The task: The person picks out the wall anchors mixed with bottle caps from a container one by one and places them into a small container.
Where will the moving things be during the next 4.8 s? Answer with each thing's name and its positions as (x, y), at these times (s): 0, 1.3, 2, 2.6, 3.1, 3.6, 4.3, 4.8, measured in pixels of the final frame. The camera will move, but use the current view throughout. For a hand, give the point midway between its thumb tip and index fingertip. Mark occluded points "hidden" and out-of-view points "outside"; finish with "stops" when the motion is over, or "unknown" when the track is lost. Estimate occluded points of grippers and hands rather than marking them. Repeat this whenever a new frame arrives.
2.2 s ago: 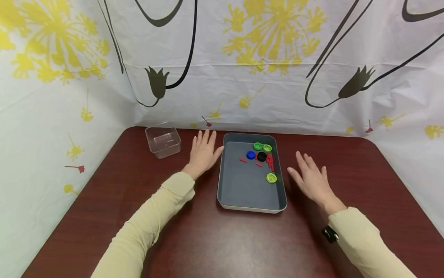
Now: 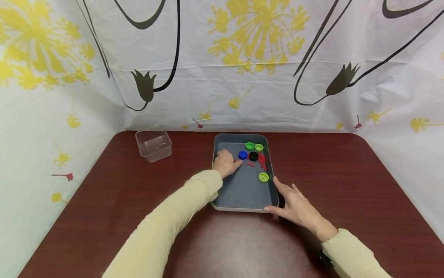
red wall anchor: hidden hidden (234, 151) (176, 136) (145, 141) (148, 144) (153, 158) (153, 158)
left hand: (237, 158) (238, 158) (241, 151) (188, 135) (155, 139) (156, 143) (191, 135) (244, 151)

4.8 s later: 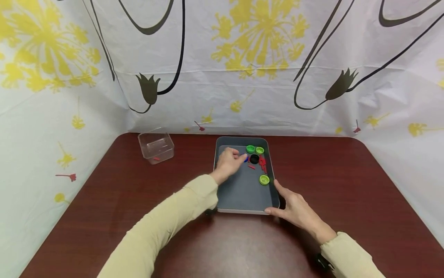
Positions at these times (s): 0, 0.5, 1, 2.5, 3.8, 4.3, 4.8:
red wall anchor: (251, 168) (251, 168) hidden hidden (223, 134) (161, 131) (157, 137)
left hand: (246, 153) (253, 159) (254, 163) (254, 163) (233, 133) (170, 129) (165, 137)

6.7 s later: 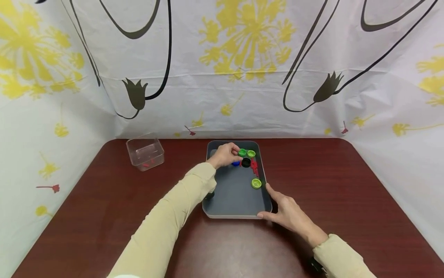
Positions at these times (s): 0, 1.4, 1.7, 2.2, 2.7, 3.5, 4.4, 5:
red wall anchor: (241, 164) (241, 162) (241, 162) (241, 159) (238, 153) (189, 141) (148, 148) (154, 156)
left hand: (245, 155) (245, 164) (245, 164) (246, 162) (244, 155) (198, 142) (157, 147) (166, 143)

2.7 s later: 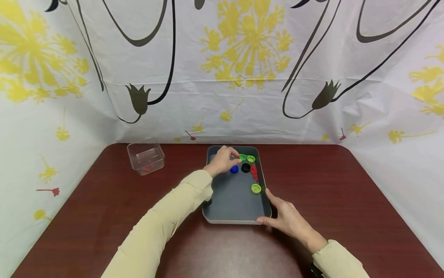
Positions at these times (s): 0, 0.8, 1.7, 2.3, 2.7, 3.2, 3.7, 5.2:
red wall anchor: (238, 158) (190, 145) (150, 152) (155, 160) (159, 165) stops
left hand: (244, 159) (199, 146) (158, 151) (168, 147) (210, 144) (244, 157) (253, 164) (256, 169)

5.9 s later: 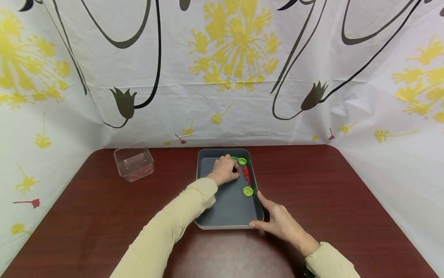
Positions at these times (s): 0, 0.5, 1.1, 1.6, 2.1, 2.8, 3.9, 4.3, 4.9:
red wall anchor: (238, 171) (239, 166) (233, 163) (226, 162) (218, 162) (195, 159) (135, 154) (134, 156) (146, 162)
left hand: (243, 172) (243, 167) (241, 165) (234, 165) (225, 164) (205, 159) (145, 152) (141, 154) (178, 149)

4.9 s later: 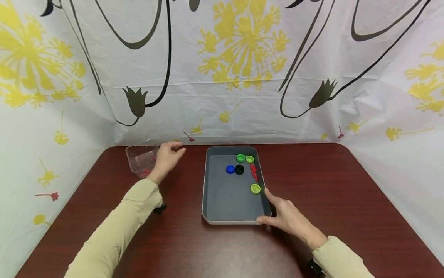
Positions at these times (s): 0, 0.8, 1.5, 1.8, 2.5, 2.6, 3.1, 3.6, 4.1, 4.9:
red wall anchor: hidden hidden hidden hidden hidden hidden (252, 172) (251, 171) (249, 169) (242, 158)
left hand: (187, 147) (242, 157) (256, 167) (258, 171) (257, 174) (258, 174) (257, 175) (256, 173) (255, 170) (248, 160)

